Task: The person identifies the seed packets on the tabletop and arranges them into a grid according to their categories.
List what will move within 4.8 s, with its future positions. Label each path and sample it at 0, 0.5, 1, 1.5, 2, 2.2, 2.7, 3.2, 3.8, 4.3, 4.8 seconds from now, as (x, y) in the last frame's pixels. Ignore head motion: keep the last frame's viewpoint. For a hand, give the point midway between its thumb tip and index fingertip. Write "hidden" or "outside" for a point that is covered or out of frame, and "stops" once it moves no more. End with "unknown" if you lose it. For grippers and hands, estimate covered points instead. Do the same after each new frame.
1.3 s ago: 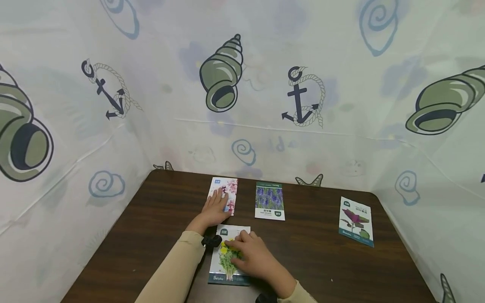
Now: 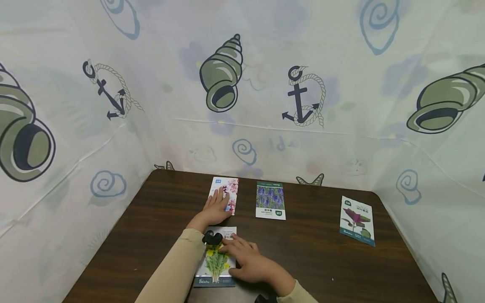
right hand: (217, 260) (214, 260) (214, 261) (223, 256) (246, 231) (260, 223) (292, 209) (316, 206) (334, 208) (340, 205) (342, 209)

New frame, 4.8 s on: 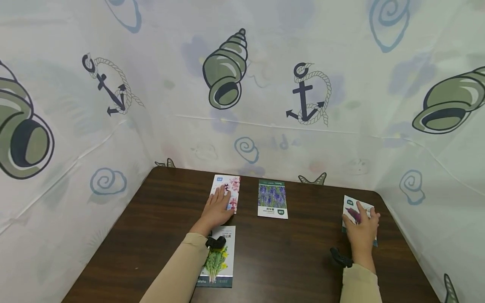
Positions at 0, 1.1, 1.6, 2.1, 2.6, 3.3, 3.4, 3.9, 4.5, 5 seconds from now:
seed packet with purple vegetable: (360, 221) (358, 220) (353, 221) (346, 222) (342, 224) (334, 229) (332, 231) (325, 236) (319, 242) (310, 247)
right hand: (345, 209) (337, 213) (336, 213) (330, 215) (324, 218) (319, 224) (317, 226) (313, 229) (306, 237) (297, 241)

